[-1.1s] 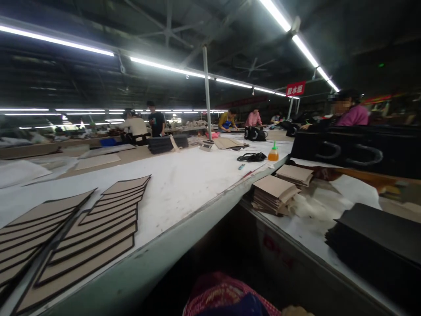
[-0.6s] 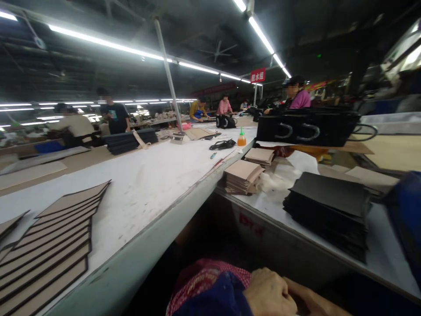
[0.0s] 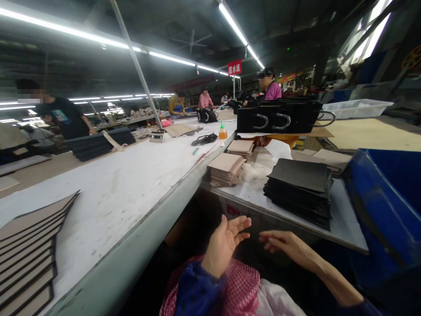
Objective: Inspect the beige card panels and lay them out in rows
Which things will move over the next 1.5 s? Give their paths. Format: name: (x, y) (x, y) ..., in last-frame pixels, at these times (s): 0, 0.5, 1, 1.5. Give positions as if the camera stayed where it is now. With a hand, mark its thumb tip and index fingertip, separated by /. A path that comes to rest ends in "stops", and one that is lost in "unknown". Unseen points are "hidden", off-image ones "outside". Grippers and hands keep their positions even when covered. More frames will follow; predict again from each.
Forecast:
left hand: (226, 214)/(245, 216) (224, 222)/(236, 211) (212, 217)/(230, 215) (195, 225)/(198, 221)
right hand: (268, 239)/(257, 236) (213, 236)/(205, 221) (226, 219)/(220, 216) (224, 237)/(222, 227)

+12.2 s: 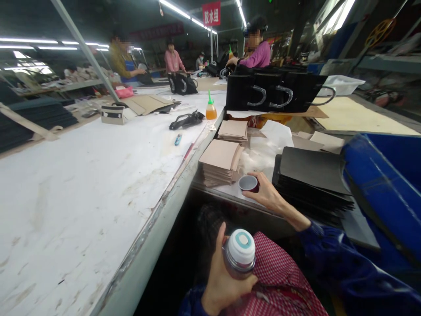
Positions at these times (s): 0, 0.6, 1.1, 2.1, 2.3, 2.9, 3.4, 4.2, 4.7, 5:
magenta thermos flask: (239, 256) (201, 237) (167, 220) (92, 180) stops
left hand: (249, 277)/(222, 226) (228, 249)/(167, 208) unknown
right hand: (244, 192)/(247, 175) (251, 197)/(258, 178) (250, 200)/(258, 181) (259, 218)/(257, 208) (257, 236)/(252, 235) (259, 293)/(256, 291) (269, 269)/(262, 269) (279, 281)/(274, 293) (278, 295)/(260, 277) (276, 290)/(257, 273)

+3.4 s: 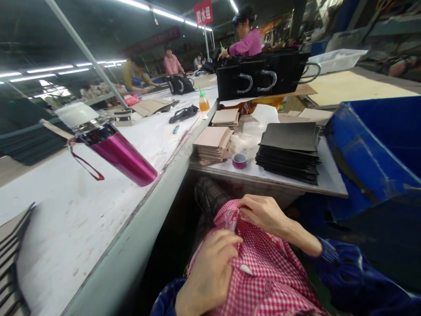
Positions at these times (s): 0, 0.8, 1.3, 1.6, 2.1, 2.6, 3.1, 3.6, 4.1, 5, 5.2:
left hand: (227, 261)/(243, 261) (262, 264)/(244, 262) (239, 250)/(233, 255) (238, 244)/(230, 250) (215, 237)/(216, 232) (213, 225)/(215, 219) (213, 214)/(219, 215) (214, 214)/(216, 207) (205, 217)/(210, 210) (211, 218)/(213, 204) (233, 216)/(233, 211)
right hand: (242, 208)/(239, 209) (247, 211)/(245, 221) (252, 228)/(239, 218) (251, 226)/(237, 216) (247, 216)/(238, 213) (239, 205)/(231, 202) (230, 217)/(228, 218) (232, 207)/(224, 206) (245, 208)/(244, 212) (250, 186)/(254, 192) unknown

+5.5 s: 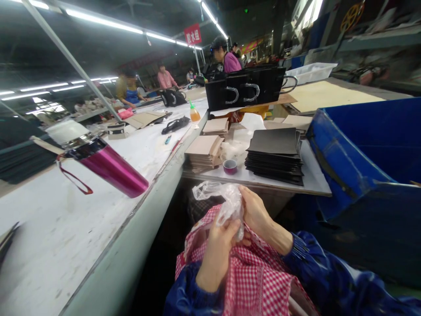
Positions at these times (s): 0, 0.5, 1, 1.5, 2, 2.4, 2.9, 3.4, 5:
translucent plastic bag: (226, 203) (226, 196) (220, 218) (221, 212) (246, 221) (252, 247) (262, 230) (245, 253) (226, 244)
left hand: (240, 219)/(237, 216) (220, 218)/(214, 215) (219, 219)/(215, 212) (195, 210)/(195, 214) (207, 209)/(211, 217) (209, 211)/(211, 210) (214, 219)/(215, 222) (204, 223)/(204, 226) unknown
right hand: (236, 186)/(236, 190) (244, 188)/(246, 191) (240, 206)/(236, 186) (255, 206)/(252, 217) (240, 213)/(235, 201) (227, 206)/(229, 208) (237, 208)/(233, 204) (235, 213)/(233, 214) (241, 213)/(241, 220)

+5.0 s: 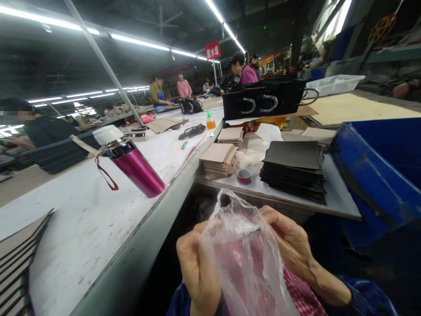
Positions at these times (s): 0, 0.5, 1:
translucent plastic bag: (243, 257) (251, 254) (255, 235)
right hand: (259, 226)/(259, 234) (261, 222)/(261, 232) (255, 211)/(253, 215)

